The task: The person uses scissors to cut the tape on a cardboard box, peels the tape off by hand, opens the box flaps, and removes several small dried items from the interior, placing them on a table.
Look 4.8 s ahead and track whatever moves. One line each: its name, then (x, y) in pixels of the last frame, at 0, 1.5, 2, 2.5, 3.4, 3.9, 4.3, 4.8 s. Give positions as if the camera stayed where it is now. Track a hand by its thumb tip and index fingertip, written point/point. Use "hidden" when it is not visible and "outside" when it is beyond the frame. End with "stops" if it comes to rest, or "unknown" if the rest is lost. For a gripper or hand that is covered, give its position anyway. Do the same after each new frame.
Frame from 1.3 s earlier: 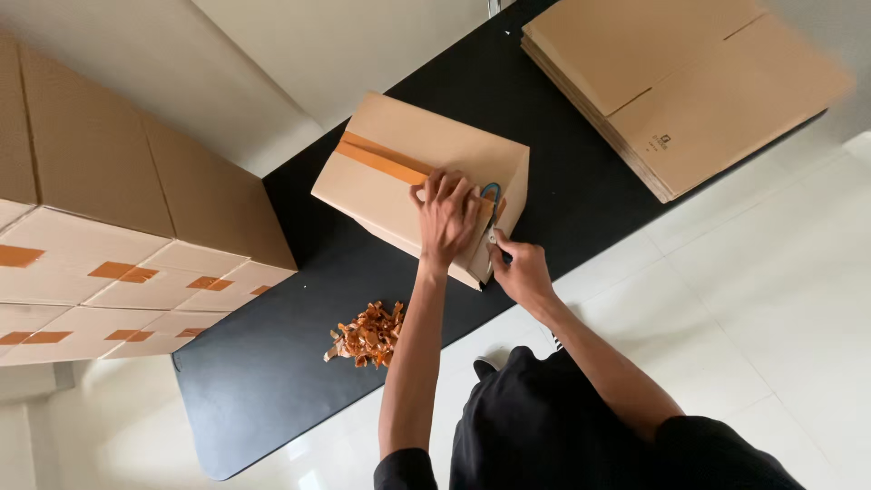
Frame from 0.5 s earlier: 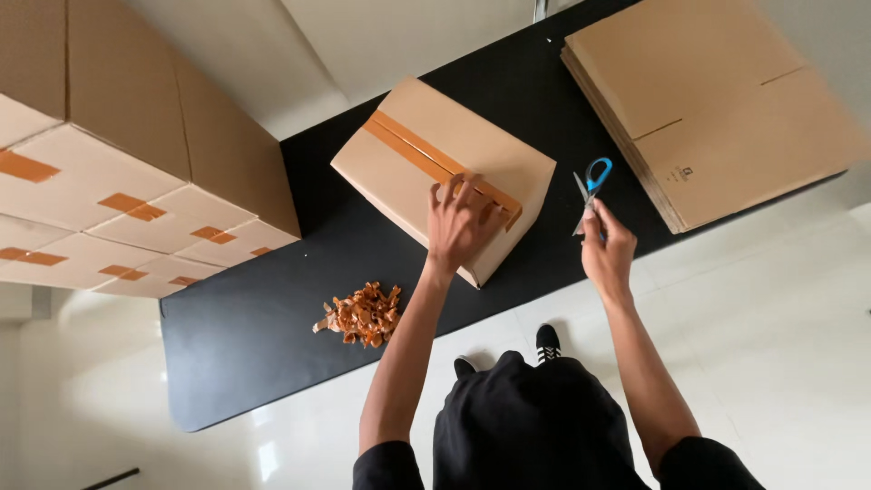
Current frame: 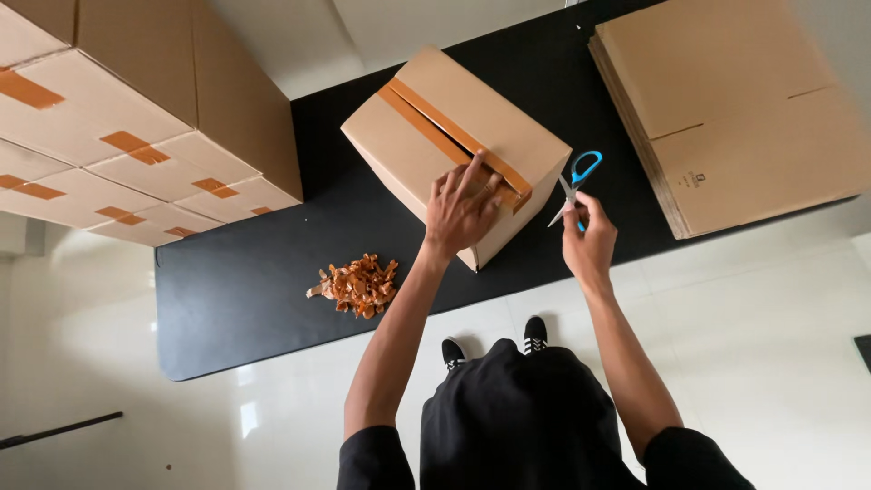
taped cardboard box: (456, 152) (462, 146) (463, 147) (462, 149) (482, 147) (501, 147) (494, 142) (481, 137)
blue-handled scissors: (572, 197) (545, 193) (547, 210) (589, 140) (557, 158) (553, 202) (572, 73) (570, 105)
left hand: (500, 198)/(499, 177) (508, 195)/(509, 171) (508, 195)/(508, 166) (514, 210)/(491, 184) (465, 214)/(446, 186) (482, 220)/(481, 193) (548, 273)/(536, 228) (464, 244)/(462, 216)
right hand: (568, 206)/(571, 193) (541, 207)/(547, 202) (542, 221)/(550, 214) (601, 147)/(602, 140) (547, 172)/(559, 166) (550, 214)/(556, 211) (571, 79)/(579, 82) (560, 121)/(573, 117)

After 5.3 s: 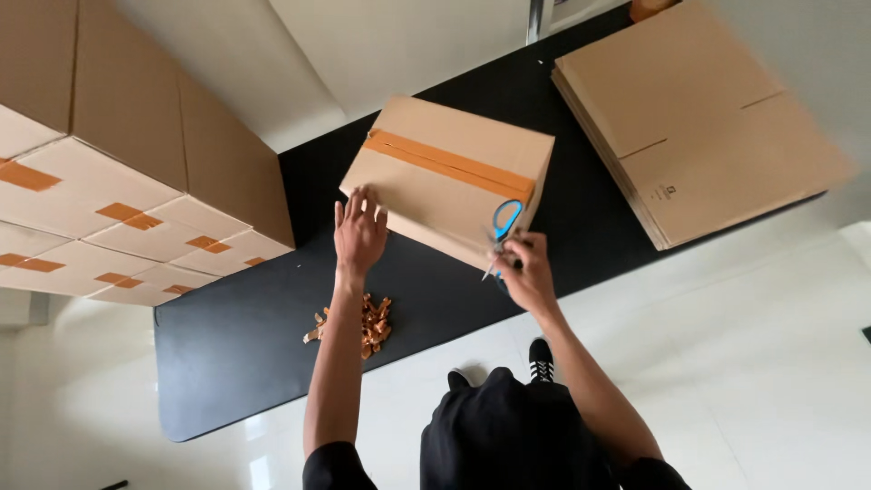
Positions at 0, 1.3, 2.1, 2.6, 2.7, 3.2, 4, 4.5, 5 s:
taped cardboard box: (449, 180) (433, 185) stops
blue-handled scissors: (498, 245) (534, 197) (540, 236) (526, 244) (526, 243) (525, 241) (511, 244) (522, 230) (525, 224)
left hand: (390, 214)/(381, 198) (477, 236)/(478, 221) (473, 235)/(483, 215) (475, 237)/(483, 217) (476, 236)/(484, 216) (475, 238)/(483, 216) (474, 240)/(482, 204) (485, 253)/(475, 215) (478, 258)/(483, 215)
right hand: (493, 252)/(507, 248) (527, 202)/(540, 202) (533, 235)/(538, 238) (520, 244)/(521, 250) (519, 244)/(519, 250) (517, 245)/(518, 250) (507, 250)/(508, 255) (517, 236)/(518, 240) (521, 234)/(525, 238)

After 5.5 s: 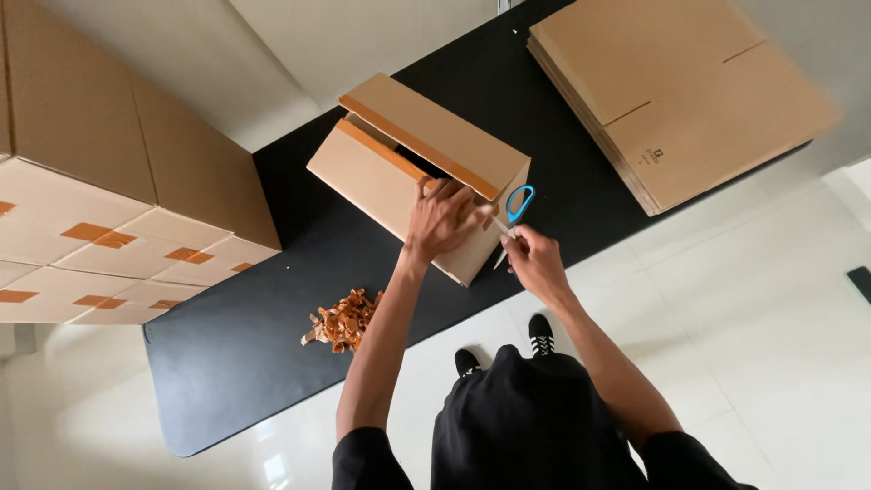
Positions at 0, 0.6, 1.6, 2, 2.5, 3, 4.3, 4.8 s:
taped cardboard box: (421, 173) (422, 175) (425, 174) (426, 173) (439, 172) (445, 164) (407, 195) (419, 177)
blue-handled scissors: (510, 230) (504, 234) (489, 235) (503, 234) (574, 205) (580, 220) (573, 226) (573, 226)
left hand: (493, 221)/(468, 206) (476, 197)/(465, 212) (483, 196)/(476, 203) (479, 201)/(474, 204) (496, 215)/(481, 209) (492, 214)/(476, 210) (484, 253)/(455, 219) (395, 261)/(395, 225)
right hand: (506, 239)/(510, 244) (500, 242)/(501, 247) (485, 249)/(486, 257) (503, 247)/(506, 242) (571, 212)/(574, 208) (581, 221)/(583, 221) (452, 214)/(456, 165) (456, 251)/(460, 206)

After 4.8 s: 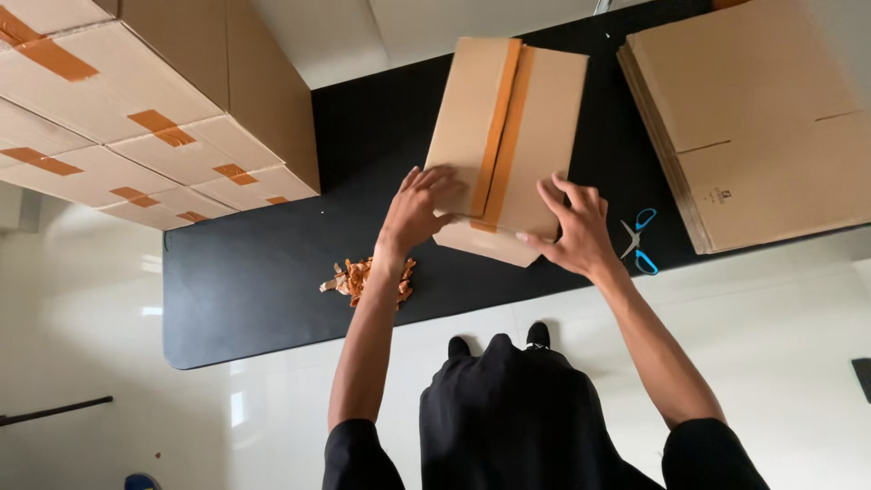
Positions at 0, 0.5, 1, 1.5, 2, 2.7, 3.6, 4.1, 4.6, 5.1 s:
orange tape strip: (510, 133) (510, 133) (510, 133) (541, 132) stops
left hand: (453, 226)/(464, 190) (454, 225)/(440, 210) (484, 245)/(476, 218) (510, 237)/(484, 210) (507, 238)/(485, 216) (496, 233)/(483, 215) (500, 233)/(485, 215) (501, 234)/(485, 212) (501, 234)/(486, 216) (501, 237)/(488, 222)
right hand: (525, 230)/(540, 187) (492, 248)/(512, 206) (468, 224)/(467, 198) (469, 222)/(474, 215) (477, 211)/(485, 214) (485, 224)/(482, 220) (488, 219)/(487, 221) (486, 227)/(480, 217) (486, 219)/(483, 221) (489, 213)/(489, 216)

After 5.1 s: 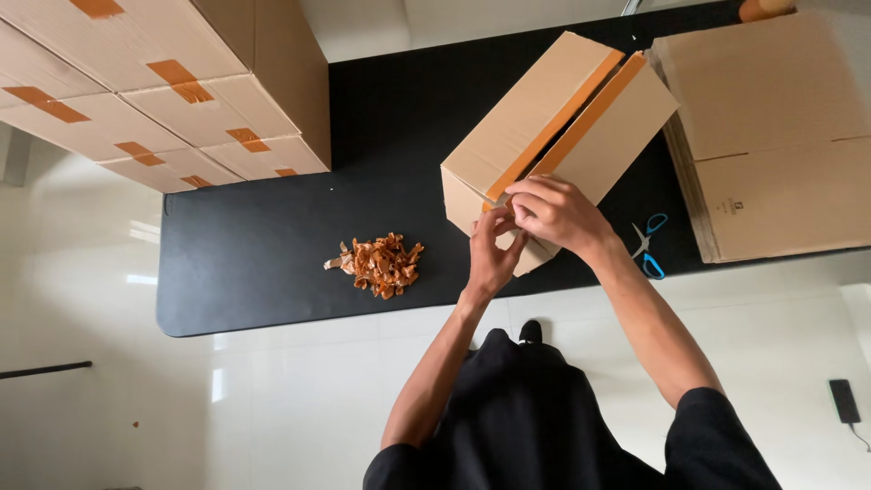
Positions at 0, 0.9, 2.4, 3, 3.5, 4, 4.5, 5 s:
taped cardboard box: (558, 146) (559, 146) (561, 156) (564, 160) stops
orange tape strip: (582, 125) (583, 125) (595, 125) (599, 129) (605, 124) stops
left hand: (527, 229)/(516, 212) (532, 233)/(519, 216) (499, 211)/(501, 220) (518, 184)/(536, 174) (523, 190)/(541, 179) (514, 185)/(529, 183) (530, 194)/(543, 178) (531, 182)/(538, 175)
right hand: (521, 202)/(520, 205) (522, 209)/(523, 216) (572, 159)/(572, 161) (543, 194)/(548, 183) (540, 191)/(544, 183) (548, 187)/(543, 184) (562, 187)/(544, 189) (542, 187)/(549, 168)

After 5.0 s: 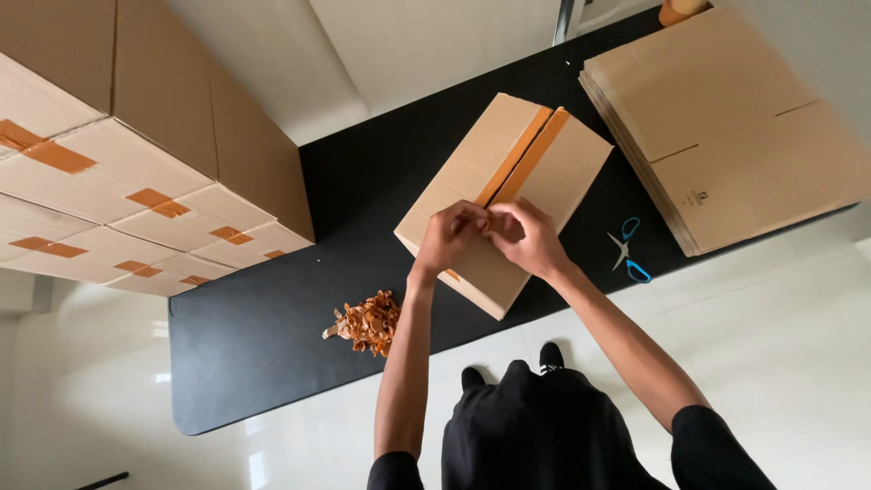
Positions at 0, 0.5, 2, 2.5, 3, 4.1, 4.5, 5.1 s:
orange tape strip: (531, 161) (535, 157) (546, 162) (543, 169) (543, 166) (549, 170) (550, 166) (559, 163)
left hand: (481, 224)/(485, 216) (487, 227)/(479, 204) (487, 241)/(489, 223) (481, 248)/(490, 229) (479, 250)/(484, 230) (488, 251)/(486, 232) stops
right hand: (486, 228)/(487, 211) (502, 217)/(503, 221) (522, 200)/(535, 189) (508, 218)/(528, 212) (524, 207)/(509, 199) (538, 197)/(530, 198) (536, 202)/(513, 191) (542, 179)/(554, 187)

